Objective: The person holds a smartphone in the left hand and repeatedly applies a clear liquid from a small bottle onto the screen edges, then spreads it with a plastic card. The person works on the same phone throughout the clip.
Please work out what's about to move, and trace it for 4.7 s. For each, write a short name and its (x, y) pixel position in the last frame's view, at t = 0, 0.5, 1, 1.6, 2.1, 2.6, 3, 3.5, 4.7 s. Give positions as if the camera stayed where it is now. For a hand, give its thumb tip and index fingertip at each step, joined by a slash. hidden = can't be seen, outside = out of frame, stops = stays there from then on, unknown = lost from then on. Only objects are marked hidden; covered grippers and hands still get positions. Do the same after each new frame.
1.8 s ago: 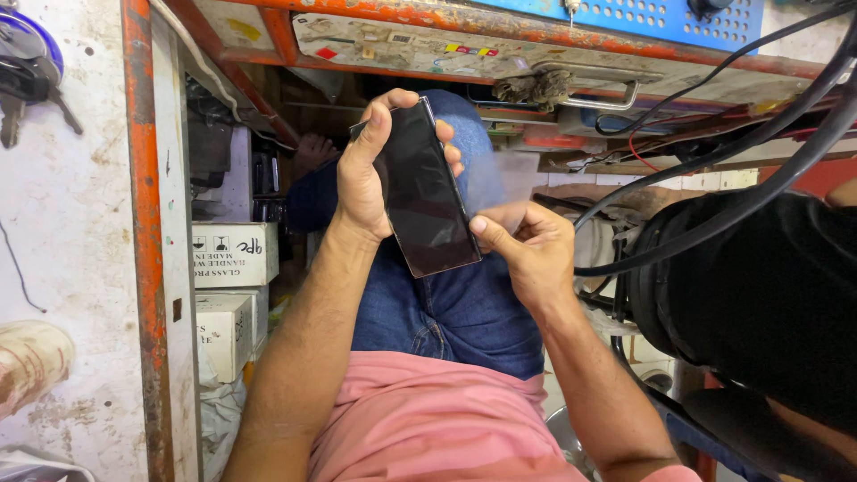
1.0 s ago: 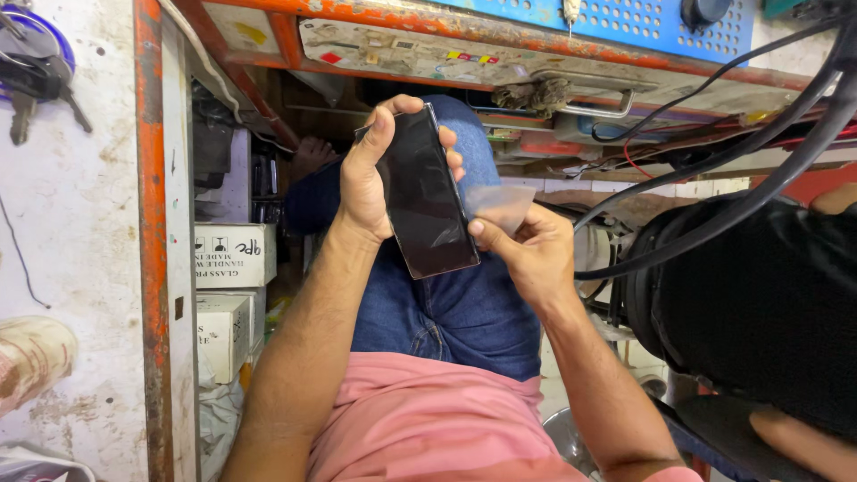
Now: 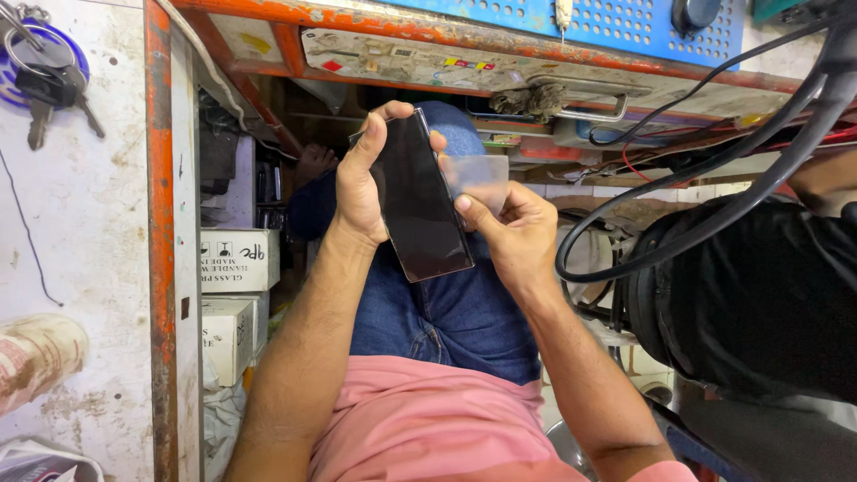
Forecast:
translucent plastic card: (475, 182) (477, 190) (501, 225) (518, 195) (522, 200) (519, 195) (514, 191) (514, 195) (490, 182)
left hand: (372, 108)/(412, 103) (369, 104)/(407, 96) (381, 112)/(415, 105) (375, 111)/(411, 105) (380, 117)/(411, 110) stops
right hand: (464, 206)/(468, 198) (466, 203)/(473, 199) (476, 227)/(485, 216) (476, 229)/(486, 211) (471, 222)/(472, 220) (471, 219)/(473, 219) (467, 209)/(467, 207) stops

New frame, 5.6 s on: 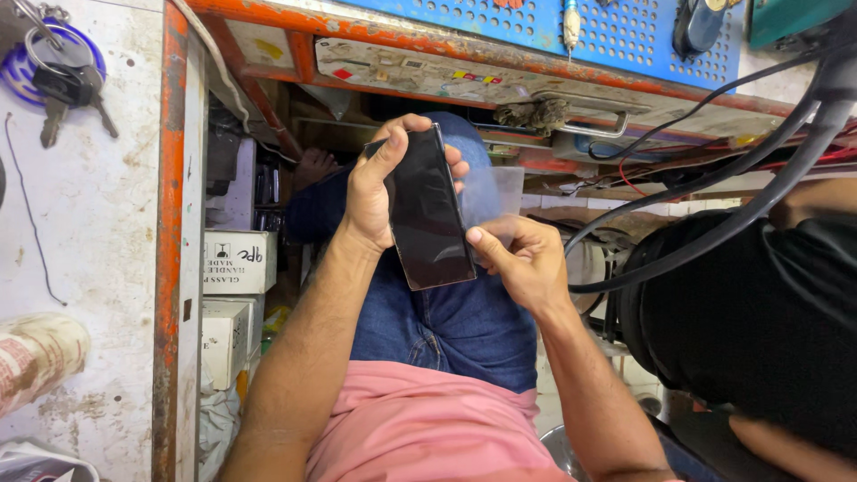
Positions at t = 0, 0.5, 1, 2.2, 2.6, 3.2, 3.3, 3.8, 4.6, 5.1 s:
black smartphone: (426, 208) (425, 208) (424, 207) (414, 203) (401, 191) (411, 211) (397, 191) (401, 200) stops
translucent plastic card: (491, 198) (489, 197) (489, 199) (467, 166) (454, 131) (452, 130) (442, 127) (452, 136) (455, 140) (449, 142)
white squeeze bottle with purple nozzle: (35, 361) (35, 361) (35, 361) (35, 361) (35, 361) (353, 165) (527, 74) (594, 127) (598, 135) (578, 125)
left hand: (393, 129)/(423, 122) (394, 130)/(423, 123) (393, 128)/(423, 122) (361, 117)/(404, 109) (335, 101)/(381, 94) (309, 92)/(358, 77) (301, 93)/(352, 78) (303, 101)/(357, 91) (307, 105)/(363, 92) (303, 108)/(358, 95)
right hand: (473, 233)/(472, 239) (470, 235)/(472, 240) (469, 229)/(470, 234) (502, 197)/(508, 150) (407, 270)/(438, 170) (306, 240)/(318, 111) (488, 123)/(524, 20) (600, 134)/(561, 108) (602, 140)/(560, 119) (569, 149)/(573, 81)

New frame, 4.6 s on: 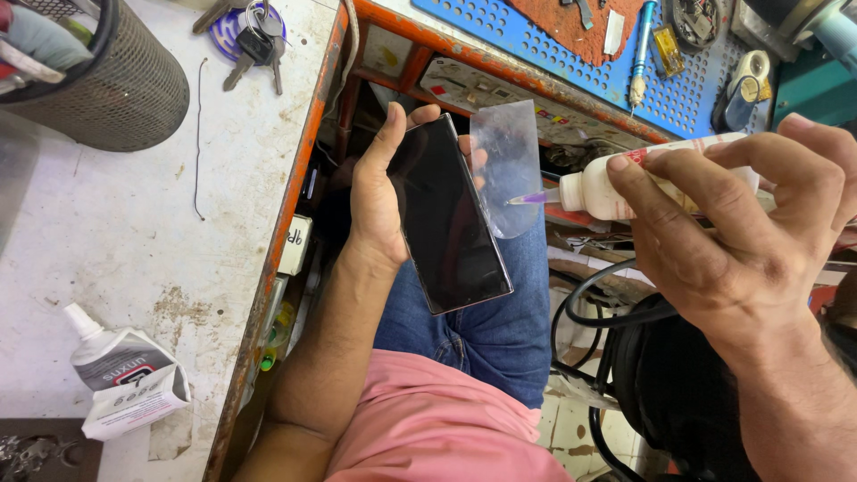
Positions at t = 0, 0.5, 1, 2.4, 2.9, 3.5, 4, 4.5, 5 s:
black smartphone: (446, 216) (444, 217) (447, 213) (469, 231) stops
translucent plastic card: (506, 169) (500, 170) (497, 172) (533, 223) (525, 213) (522, 202) (531, 209) (533, 215) (529, 200)
white squeeze bottle with purple nozzle: (643, 183) (623, 174) (226, 239) (170, 286) stops
left hand: (386, 113)/(432, 113) (382, 115)/(427, 115) (394, 136)/(423, 132) (456, 155)/(475, 155) stops
right hand: (644, 189)/(616, 164) (609, 194)/(628, 135) (201, 309)/(214, 197) (508, 242)/(507, 242) (502, 234)/(502, 237) (504, 225)/(504, 229) (506, 239)/(505, 241) (503, 243)/(505, 245) (503, 227)/(503, 231)

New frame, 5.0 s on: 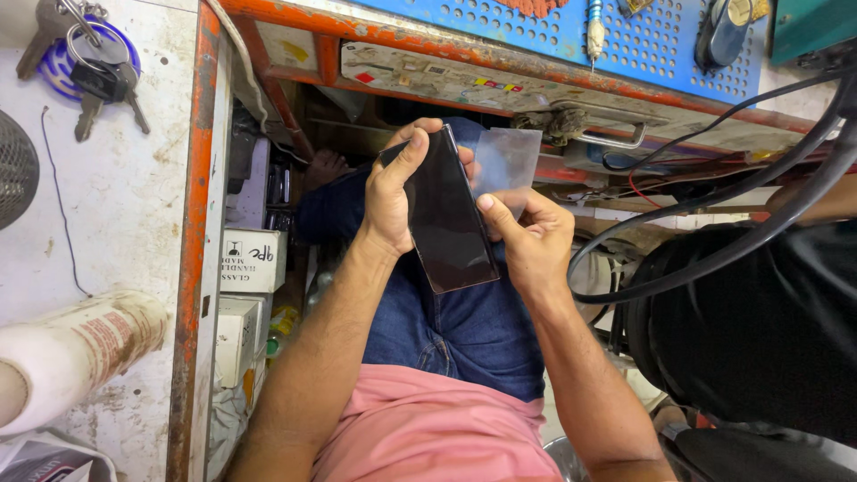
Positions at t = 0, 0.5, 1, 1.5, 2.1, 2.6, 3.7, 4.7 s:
translucent plastic card: (506, 167) (506, 169) (514, 183) (500, 146) (526, 194) (521, 209) (515, 197) (504, 159)
left hand: (417, 132)/(439, 125) (420, 129)/(444, 125) (420, 129)/(444, 126) (421, 127)/(446, 122) (415, 131)/(443, 125) (420, 136)/(441, 121) (434, 148)/(448, 135) (435, 138)/(449, 128)
right hand: (483, 201)/(484, 206) (484, 209)/(486, 212) (487, 220)/(489, 220) (483, 179)/(483, 184) (489, 220)/(493, 208) (491, 226)/(499, 219) (485, 231)/(487, 235) (482, 199)/(482, 203)

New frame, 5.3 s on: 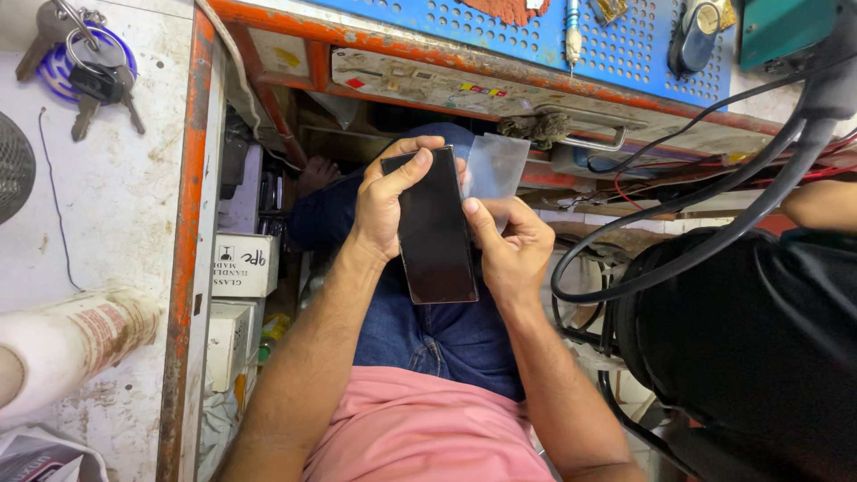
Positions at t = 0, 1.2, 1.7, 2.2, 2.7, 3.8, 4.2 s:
black smartphone: (433, 225) (429, 228) (432, 230) (429, 231) (406, 241) (353, 285) (365, 277)
translucent plastic card: (495, 169) (487, 193) (498, 194) (512, 215) (454, 215) (321, 319) (349, 286)
left hand: (424, 148)/(438, 140) (410, 153)/(424, 145) (416, 159)/(427, 150) (415, 158)/(428, 152) (362, 154)/(378, 143) (297, 199)/(304, 192) (311, 194)/(320, 183)
right hand: (470, 207)/(472, 212) (475, 237)/(476, 235) (474, 226)/(477, 226) (474, 245)/(481, 242) (477, 264)/(483, 223) (392, 324)/(391, 325) (404, 309)/(399, 305)

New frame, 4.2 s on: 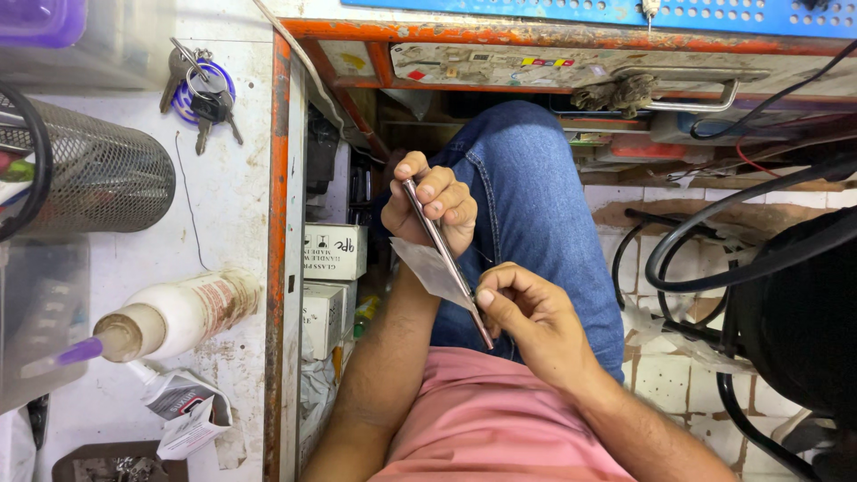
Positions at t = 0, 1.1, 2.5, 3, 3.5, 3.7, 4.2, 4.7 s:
black smartphone: (446, 264) (508, 270) (513, 300) (515, 305) (512, 309) stops
translucent plastic card: (431, 272) (597, 234) (572, 277) (572, 288) (565, 276) (564, 293) (561, 275) (559, 266)
left hand: (395, 187)/(402, 176) (463, 206)/(489, 193) (505, 222)/(513, 230) (512, 231)/(517, 237) stops
right hand: (486, 295)/(481, 291) (560, 285)/(557, 268) (550, 298)/(554, 297) (552, 313)/(555, 310) (546, 302)/(549, 304) (549, 313)/(552, 312) (546, 304)/(549, 307) (544, 302)/(548, 304)

